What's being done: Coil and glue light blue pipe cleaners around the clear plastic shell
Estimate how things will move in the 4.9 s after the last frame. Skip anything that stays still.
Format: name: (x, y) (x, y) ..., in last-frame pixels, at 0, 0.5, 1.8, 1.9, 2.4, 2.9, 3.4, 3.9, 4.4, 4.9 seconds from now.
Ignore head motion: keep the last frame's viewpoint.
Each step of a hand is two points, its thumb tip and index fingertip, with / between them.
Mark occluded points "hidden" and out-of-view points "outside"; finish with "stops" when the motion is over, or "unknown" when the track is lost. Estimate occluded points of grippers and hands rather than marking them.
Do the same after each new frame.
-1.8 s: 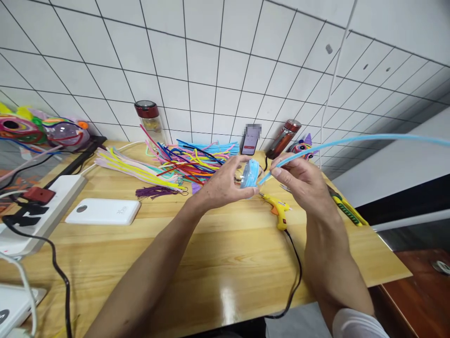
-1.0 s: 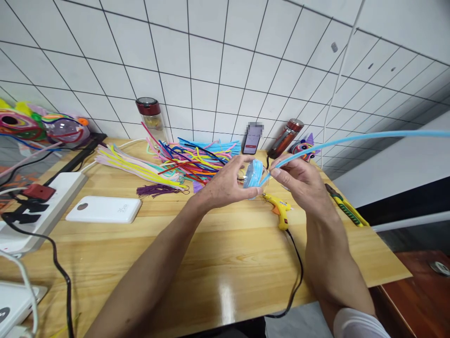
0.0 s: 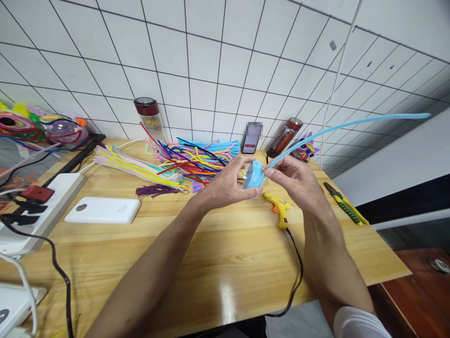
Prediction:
clear plastic shell with blue coils: (252, 176) (251, 176) (254, 178) (254, 178) (254, 178) (243, 186) (224, 209) (222, 208) (226, 211) (227, 212)
light blue pipe cleaner: (341, 126) (327, 118) (271, 142) (273, 143) (271, 146) (261, 162) (238, 186) (234, 191) (236, 194) (236, 195)
left hand: (260, 191)/(258, 163) (260, 192)/(258, 164) (262, 192)/(258, 161) (262, 192)/(257, 161) (262, 191)/(258, 161) (251, 197)/(244, 172) (233, 222)/(225, 194) (233, 222)/(228, 193) (235, 225)/(231, 197) (234, 225)/(231, 199)
right hand: (262, 169)/(268, 174) (258, 169)/(269, 174) (265, 179)/(263, 174) (264, 179)/(262, 174) (263, 179)/(261, 174) (266, 175)/(265, 173) (239, 209)/(237, 205) (234, 213)/(232, 212) (232, 216)/(233, 212) (233, 217)/(233, 212)

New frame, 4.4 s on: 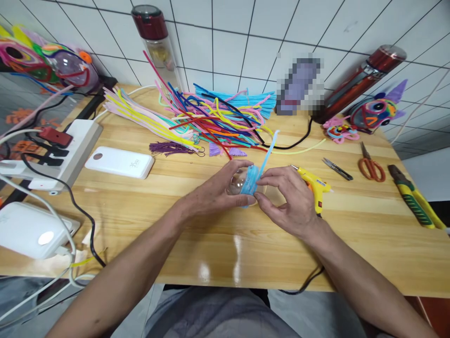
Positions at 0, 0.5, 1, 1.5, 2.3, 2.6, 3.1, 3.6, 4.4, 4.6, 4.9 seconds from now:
light blue pipe cleaner: (264, 163) (264, 165) (265, 166) (265, 165) (263, 157) (260, 154) stops
right hand: (255, 191)/(257, 186) (255, 191)/(257, 186) (257, 190)/(256, 186) (257, 192)/(256, 186) (257, 196)/(255, 184) (256, 196)/(252, 185) (256, 195)/(252, 186) (257, 194)/(252, 182) (248, 201)/(251, 180) stops

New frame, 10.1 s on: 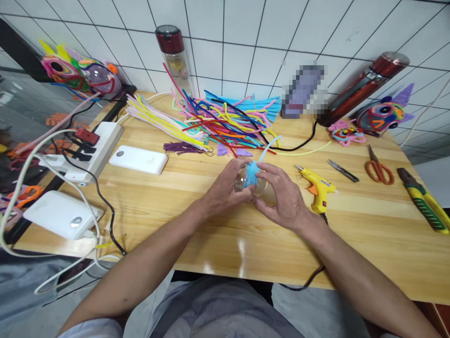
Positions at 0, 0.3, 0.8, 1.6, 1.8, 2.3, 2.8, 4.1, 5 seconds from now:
left hand: (253, 188)/(253, 163) (254, 188)/(255, 163) (254, 188)/(254, 163) (252, 177)/(255, 163) (258, 188)/(254, 162) (250, 172)/(254, 162) (240, 155)/(234, 163) (232, 153)/(230, 158) (226, 153)/(225, 158)

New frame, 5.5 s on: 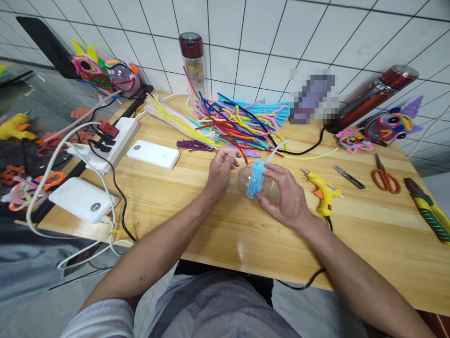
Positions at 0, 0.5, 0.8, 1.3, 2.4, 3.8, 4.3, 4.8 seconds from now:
left hand: (233, 152)/(237, 156) (236, 151)/(238, 155) (237, 150)/(237, 155) (239, 154)/(231, 153) (242, 152)/(236, 153) (258, 172)/(264, 168) (261, 177)/(267, 172) (265, 197)/(266, 171)
right hand: (255, 193)/(260, 174) (256, 193)/(260, 174) (256, 193)/(260, 174) (256, 193)/(260, 173) (256, 193)/(260, 173) (255, 191)/(260, 167) (267, 184)/(270, 174) (271, 195)/(270, 194)

